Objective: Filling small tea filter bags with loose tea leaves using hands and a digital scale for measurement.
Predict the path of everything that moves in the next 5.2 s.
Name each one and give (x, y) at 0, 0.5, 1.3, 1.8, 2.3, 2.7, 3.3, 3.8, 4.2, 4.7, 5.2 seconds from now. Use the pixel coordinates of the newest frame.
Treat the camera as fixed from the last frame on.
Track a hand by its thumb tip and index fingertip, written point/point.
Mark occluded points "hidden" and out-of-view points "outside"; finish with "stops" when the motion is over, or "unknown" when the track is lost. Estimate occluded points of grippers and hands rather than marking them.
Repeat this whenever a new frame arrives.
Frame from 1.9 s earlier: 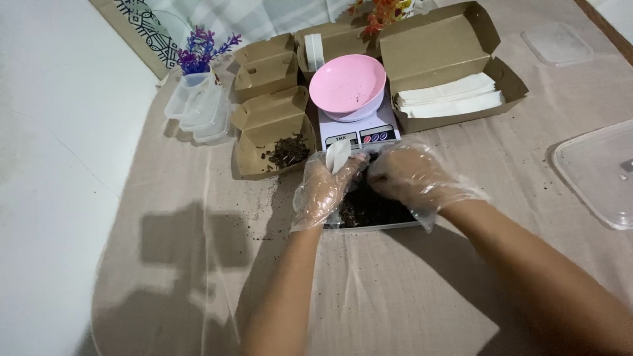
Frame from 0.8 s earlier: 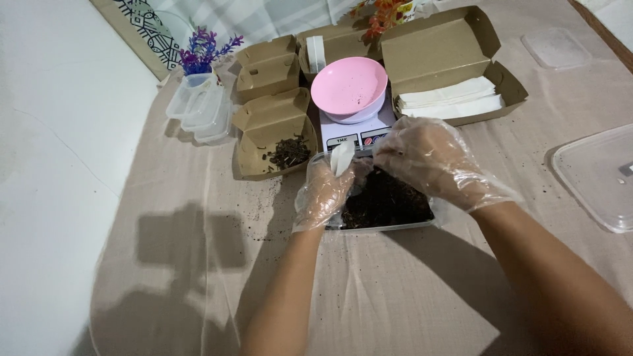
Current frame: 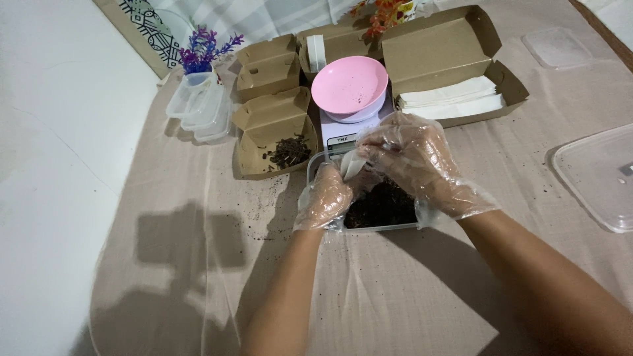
small white tea filter bag: (352, 164) (352, 164) (345, 159) (349, 164) (351, 166) (348, 168) (340, 157) (338, 157) (341, 153) (340, 154) (353, 164)
left hand: (361, 179)/(350, 179) (363, 177)/(355, 173) (349, 178)/(345, 174) (357, 176)/(352, 171) (383, 176)/(371, 168) (349, 170)/(354, 155) (363, 167)/(356, 166) (366, 164)/(352, 165) (372, 154)/(361, 158) (364, 159)/(356, 158) (377, 179)/(365, 173)
right hand: (359, 147)/(365, 140) (359, 148)/(363, 141) (372, 144)/(375, 139) (369, 164)/(363, 146) (354, 153)/(367, 142) (342, 157)/(353, 155) (397, 156)/(382, 147) (379, 183)/(387, 176) (384, 165)/(388, 186) (381, 187)/(395, 175) (362, 147)/(367, 140)

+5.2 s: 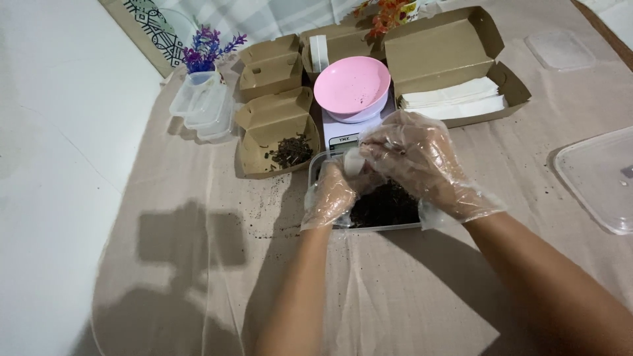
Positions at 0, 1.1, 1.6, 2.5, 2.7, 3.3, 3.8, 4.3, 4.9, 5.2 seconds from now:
small white tea filter bag: (353, 163) (354, 164) (345, 159) (341, 156) (341, 156) (348, 159) (357, 165) (357, 165) (354, 163) (361, 160)
left hand: (377, 179)/(365, 172) (388, 175)/(380, 170) (371, 176)/(363, 174) (368, 161)/(360, 159) (369, 164)/(360, 161) (366, 176)/(355, 172) (389, 174)/(379, 168) (376, 180)/(363, 176) (385, 171)/(374, 168) (379, 187)/(374, 166)
right hand: (362, 145)/(367, 139) (363, 149)/(361, 143) (387, 166)/(401, 167) (373, 197)/(388, 186) (374, 191)/(388, 183) (371, 160)/(384, 154) (362, 154)/(366, 144) (359, 153)/(364, 147) (370, 159)/(367, 145) (371, 151)/(379, 144)

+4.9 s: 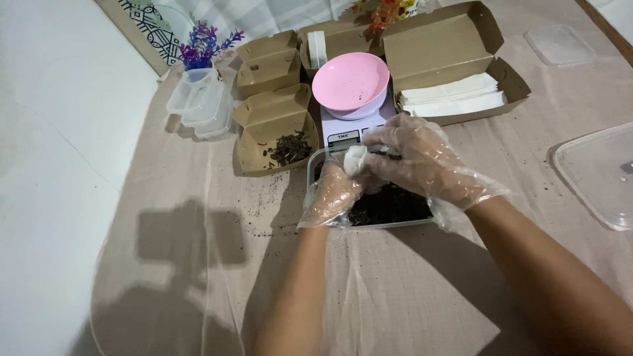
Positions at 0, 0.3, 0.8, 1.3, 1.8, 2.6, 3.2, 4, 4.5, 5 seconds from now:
small white tea filter bag: (354, 160) (361, 157) (365, 144) (362, 142) (356, 152) (342, 154) (341, 153) (344, 153) (358, 158) (361, 163)
left hand: (385, 169)/(374, 165) (379, 185)/(373, 163) (367, 169)/(366, 150) (371, 167)/(366, 146) (375, 175)/(369, 151) (369, 159)/(360, 158) (365, 156)/(359, 157) (362, 163)/(353, 171) (386, 168)/(368, 169) (391, 172)/(382, 171)
right hand: (370, 156)/(366, 142) (371, 149)/(379, 141) (380, 139)/(382, 133) (380, 148)/(382, 144) (375, 160)/(375, 152) (385, 182)/(392, 180) (373, 203)/(384, 190) (385, 175)/(391, 176) (369, 134)/(380, 126) (360, 145)/(378, 129)

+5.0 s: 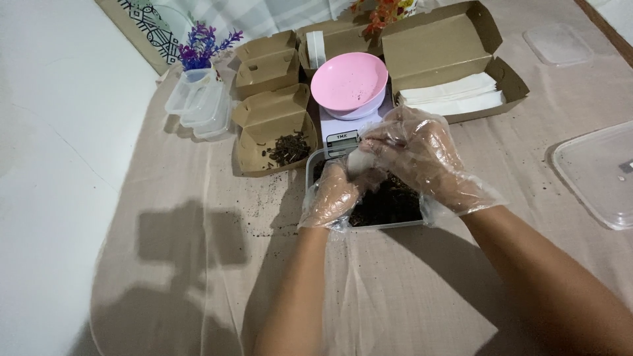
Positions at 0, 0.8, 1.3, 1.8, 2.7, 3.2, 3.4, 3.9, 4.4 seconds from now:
small white tea filter bag: (360, 162) (361, 161) (349, 155) (339, 150) (344, 151) (358, 160) stops
left hand: (390, 172)/(380, 170) (386, 173)/(377, 172) (371, 166)/(360, 167) (365, 152)/(350, 160) (361, 163)/(346, 173) (382, 170)/(375, 171) (382, 171)/(375, 175) stops
right hand: (358, 144)/(376, 128) (364, 140)/(375, 132) (379, 140)/(389, 138) (368, 191)/(378, 187) (383, 170)/(394, 165) (371, 140)/(377, 130) (373, 137)/(379, 126) (361, 145)/(369, 136) (370, 141)/(372, 129)

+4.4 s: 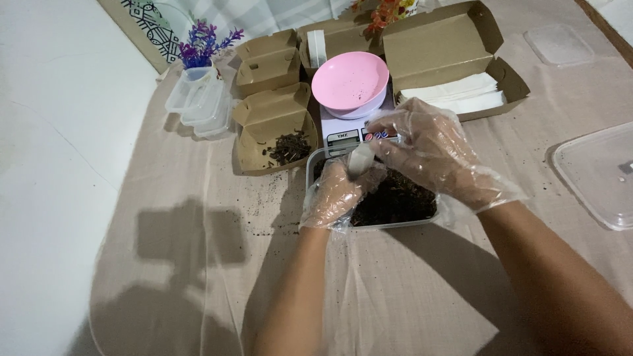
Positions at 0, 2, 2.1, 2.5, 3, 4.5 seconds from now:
small white tea filter bag: (360, 159) (385, 61) (382, 65) (380, 76) (380, 76) (368, 83)
left hand: (386, 174)/(378, 174) (373, 165)/(368, 149) (372, 166)/(368, 150) (370, 160)/(366, 149) (371, 158)/(364, 152) (369, 155)/(362, 141)
right hand: (372, 141)/(374, 128) (409, 63)/(405, 59) (412, 62)/(408, 59) (418, 73)/(413, 69) (395, 169)/(392, 160) (383, 64)/(393, 70)

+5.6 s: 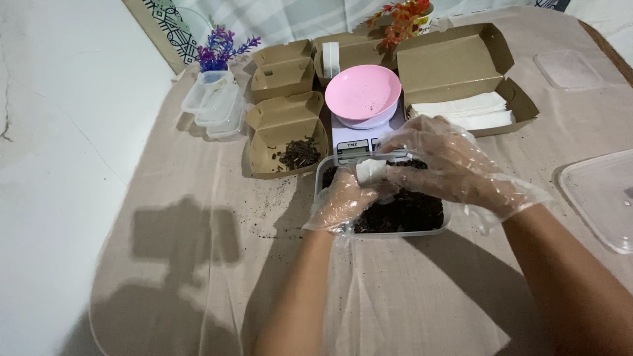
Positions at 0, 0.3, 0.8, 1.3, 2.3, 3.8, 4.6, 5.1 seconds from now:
small white tea filter bag: (371, 173) (367, 168) (368, 169) (369, 170) (370, 175) (373, 176) (355, 160) (357, 161)
left hand: (388, 194)/(386, 175) (389, 182)/(379, 169) (396, 179)/(383, 166) (384, 177)/(377, 165) (387, 186)/(376, 182) (390, 187)/(383, 181) (384, 160)/(371, 167) (385, 162)/(372, 166)
right hand: (384, 174)/(385, 151) (398, 176)/(404, 151) (392, 172)/(394, 152) (392, 171)/(393, 159) (378, 175)/(383, 166) (383, 181)/(383, 163) (374, 210)/(376, 195) (380, 210)/(384, 199)

